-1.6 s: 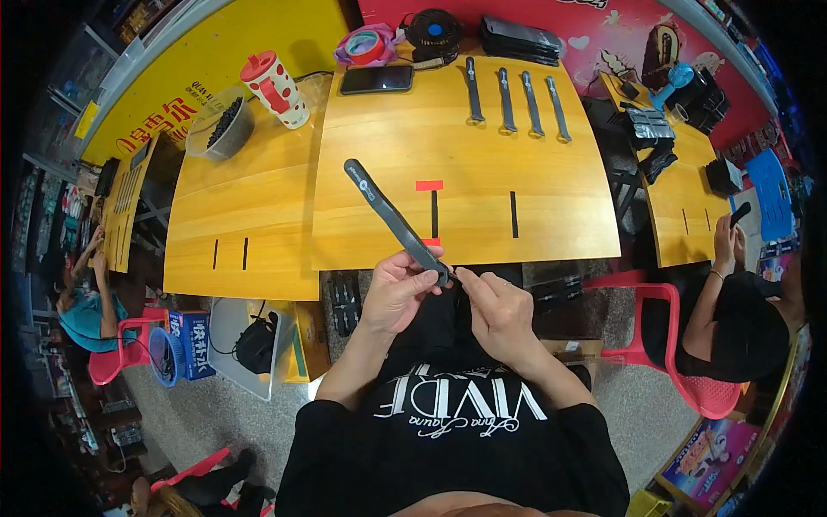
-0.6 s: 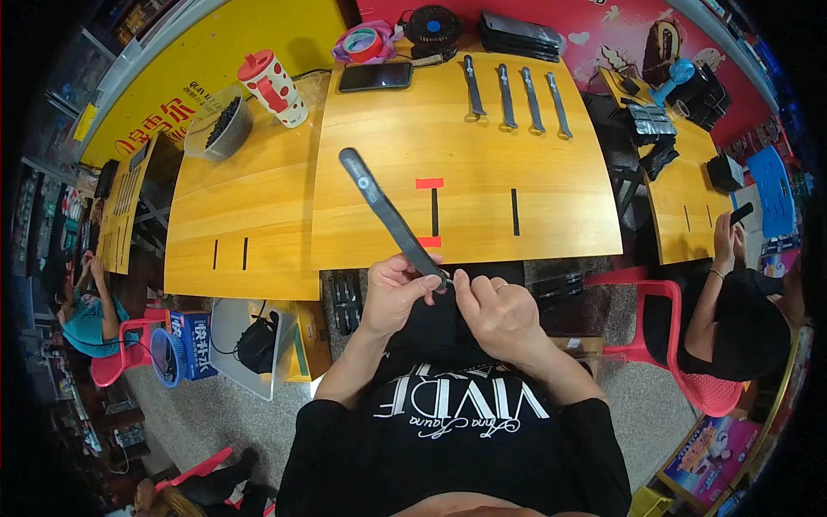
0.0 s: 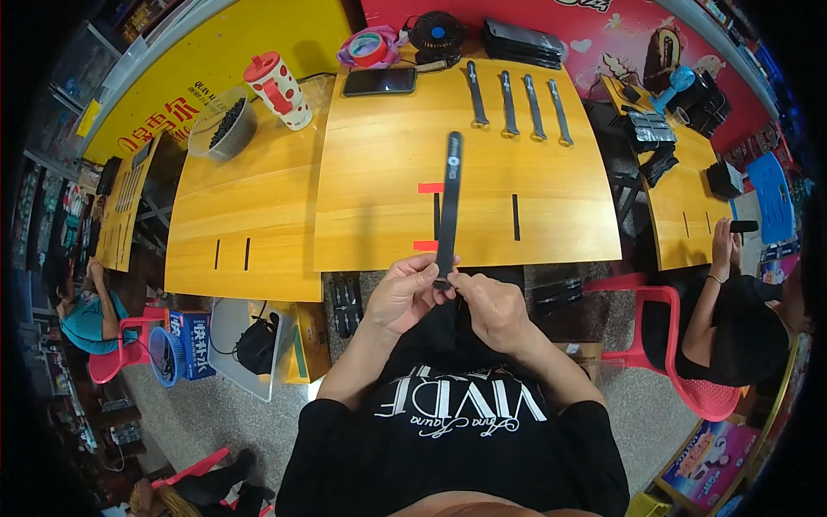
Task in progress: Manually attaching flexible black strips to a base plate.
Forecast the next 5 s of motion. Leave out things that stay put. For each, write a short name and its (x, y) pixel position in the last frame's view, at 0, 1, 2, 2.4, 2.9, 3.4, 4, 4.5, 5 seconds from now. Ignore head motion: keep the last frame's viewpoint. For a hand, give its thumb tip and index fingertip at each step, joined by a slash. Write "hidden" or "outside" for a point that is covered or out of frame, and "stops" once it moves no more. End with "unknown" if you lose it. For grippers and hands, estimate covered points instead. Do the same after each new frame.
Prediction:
stack of black hook-and-loop straps: (450, 207) (433, 207) (441, 203) (442, 220) (451, 270) (456, 277) (452, 282) (451, 277) (446, 271)
left hand: (434, 268)/(451, 257) (459, 292)/(457, 251) (451, 285)/(431, 243) (445, 287)/(442, 243) (452, 282)/(449, 252) (454, 286)/(452, 271) (447, 273)/(460, 283) (450, 269)/(456, 288) (462, 281)/(446, 262)
right hand: (470, 298)/(453, 274) (477, 291)/(464, 269) (463, 299)/(453, 262) (476, 291)/(454, 268) (471, 293)/(455, 283) (492, 292)/(459, 269) (480, 293)/(468, 269) (483, 289)/(466, 269) (471, 279)/(467, 269)

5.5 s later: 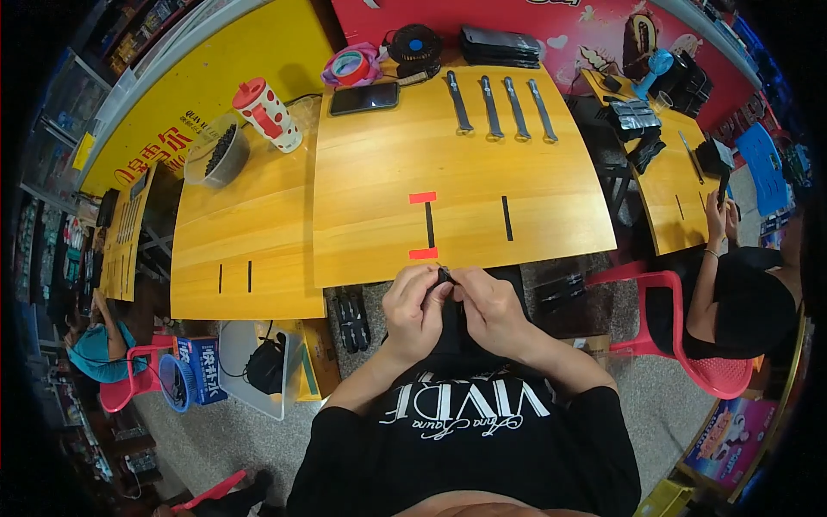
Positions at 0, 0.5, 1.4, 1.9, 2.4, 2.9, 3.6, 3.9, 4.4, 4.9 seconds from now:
stack of black hook-and-loop straps: (443, 278) (442, 272) (342, 236) (342, 236) (342, 236) (342, 236) (430, 305) (426, 318) stops
black strap with white logo: hidden hidden (456, 198) (423, 126) (435, 102) (434, 110) stops
left hand: (442, 282)/(438, 276) (423, 272)/(427, 272) (392, 242)/(406, 241) (429, 118)/(431, 125) (438, 112)/(432, 107) (363, 184)/(360, 176) (437, 308)/(440, 295) (432, 280)/(447, 279) (435, 271)/(456, 274) (439, 269)/(458, 275)
right hand: (466, 290)/(453, 272) (483, 286)/(476, 271) (524, 233)/(499, 218) (518, 260)/(494, 243) (539, 222)/(526, 205) (540, 211)/(532, 198) (456, 271)/(452, 245) (464, 282)/(455, 264) (475, 294)/(467, 273) (477, 294)/(468, 272)

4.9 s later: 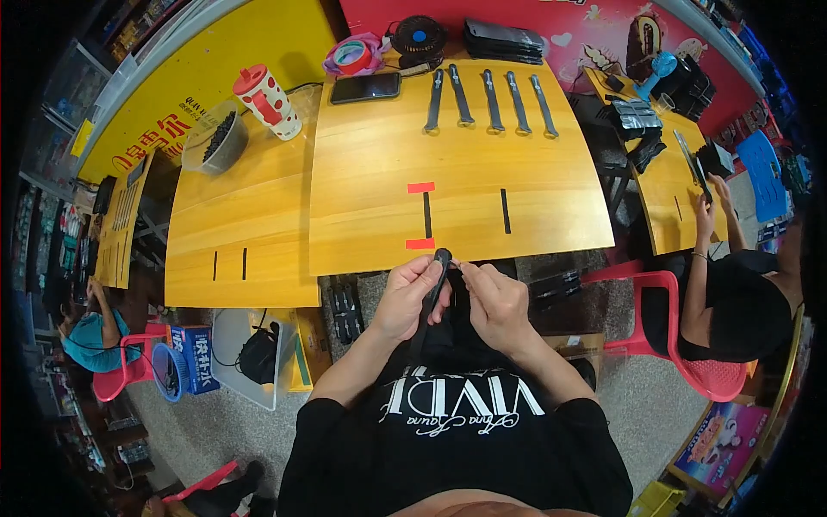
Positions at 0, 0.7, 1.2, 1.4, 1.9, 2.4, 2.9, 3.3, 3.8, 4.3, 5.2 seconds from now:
stack of black hook-and-loop straps: (425, 310) (435, 287) (451, 275) (453, 288) (446, 270) (449, 271) (450, 280) (405, 240) (416, 232) (425, 229) (491, 253)
left hand: (435, 260)/(454, 267) (438, 265)/(454, 271) (451, 276)/(454, 291) (451, 293)/(446, 307) (444, 268)/(458, 273) (448, 271)/(461, 275) (450, 288)/(449, 295) (456, 305)/(454, 297) (436, 263)/(447, 256) (452, 277)/(444, 240) (444, 279)/(457, 263)
right hand: (473, 286)/(464, 263) (476, 293)/(467, 267) (481, 288)/(476, 264) (485, 292)/(474, 274) (489, 290)/(480, 266) (486, 292)/(477, 267) (484, 301)/(463, 277) (492, 287)/(471, 263) (480, 309)/(451, 281) (475, 295)/(455, 264) (447, 307)/(467, 285)

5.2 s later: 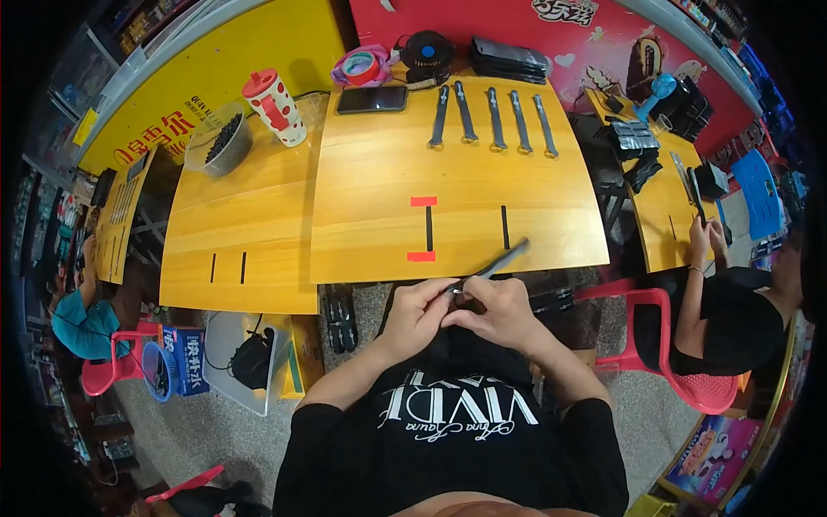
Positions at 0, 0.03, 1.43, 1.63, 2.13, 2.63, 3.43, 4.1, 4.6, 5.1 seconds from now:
stack of black hook-and-loop straps: (491, 268) (489, 264) (267, 296) (315, 298) (368, 266) (405, 298) (385, 224) (372, 257) stops
black strap with white logo: hidden hidden (384, 124) (346, 146) stops
left hand: (445, 291)/(458, 276) (445, 293)/(458, 278) (224, 276)/(231, 269) (288, 262)/(297, 255) (333, 235)/(337, 219) (355, 264)/(388, 258) (391, 253)/(409, 236) (413, 269)/(412, 257) (419, 268)/(416, 258) (420, 268)/(414, 257)
right hand: (447, 319)/(468, 298) (446, 317)/(470, 299) (408, 131)/(407, 135) (381, 176)/(385, 174) (385, 276)/(378, 251) (459, 311)/(455, 305) (447, 292)/(427, 273) (452, 286)/(447, 266) (460, 302)/(448, 277) (457, 302)/(446, 276)

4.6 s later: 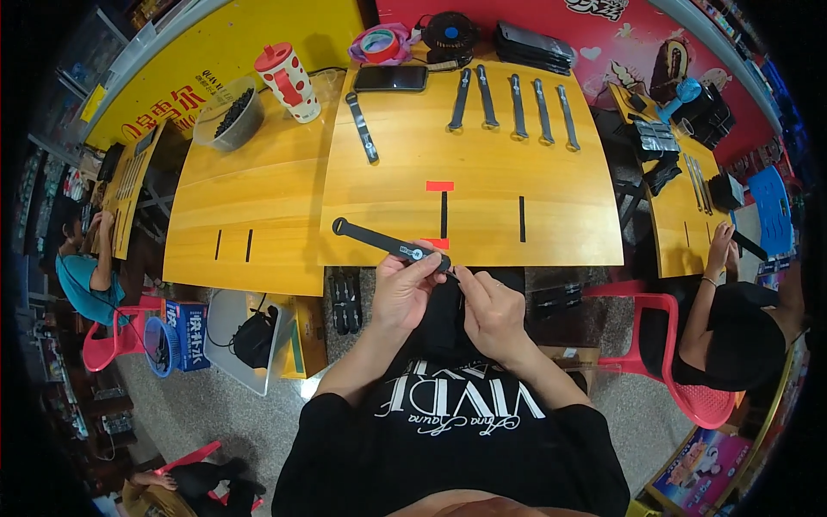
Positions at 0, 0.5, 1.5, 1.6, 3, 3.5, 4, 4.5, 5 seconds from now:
stack of black hook-and-loop straps: (392, 246) (386, 246) (380, 257) (379, 259) (418, 213) (461, 208) (440, 201) (453, 198) (480, 235)
left hand: (432, 256)/(430, 245) (433, 256)/(428, 244) (438, 254)/(428, 250) (438, 254)/(428, 251) (456, 266)/(455, 255) (443, 273)/(450, 274) (445, 274)/(443, 277) (434, 278)/(437, 284) (439, 313)/(435, 313)
right hand: (472, 294)/(462, 267) (469, 294)/(460, 267) (468, 291)/(462, 259) (469, 291)/(463, 259) (476, 292)/(461, 265) (474, 289)/(454, 266) (466, 292)/(450, 258) (457, 292)/(473, 270) (457, 316)/(470, 311)

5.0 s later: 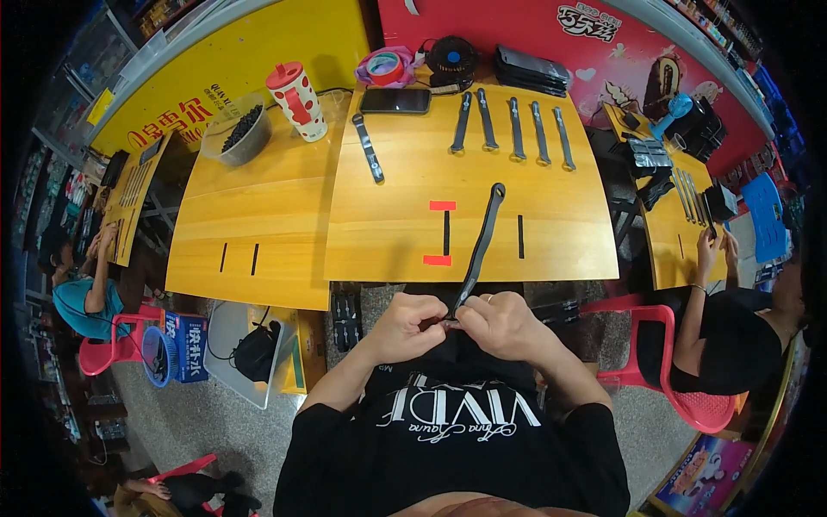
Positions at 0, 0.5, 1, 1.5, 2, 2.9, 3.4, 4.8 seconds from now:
stack of black hook-and-loop straps: (481, 249) (434, 337) (325, 307) (298, 245) (342, 226) (446, 247) (425, 279) (453, 290)
black strap with white logo: hidden (551, 321) (595, 241) (403, 102) (399, 142) (408, 145) stops
left hand: (442, 324)/(438, 323) (362, 351)/(360, 350) (277, 352)/(274, 354) (293, 313)/(296, 319) (328, 293)/(332, 298) (454, 304)/(468, 291) (465, 305)/(470, 303) (455, 292)/(463, 298)
right hand: (459, 326)/(472, 322) (603, 315)/(597, 320) (653, 244)/(657, 245) (455, 87)/(458, 89) (445, 175)/(445, 174) (476, 265)/(466, 252) (485, 295)/(488, 289) (477, 312)/(472, 300)

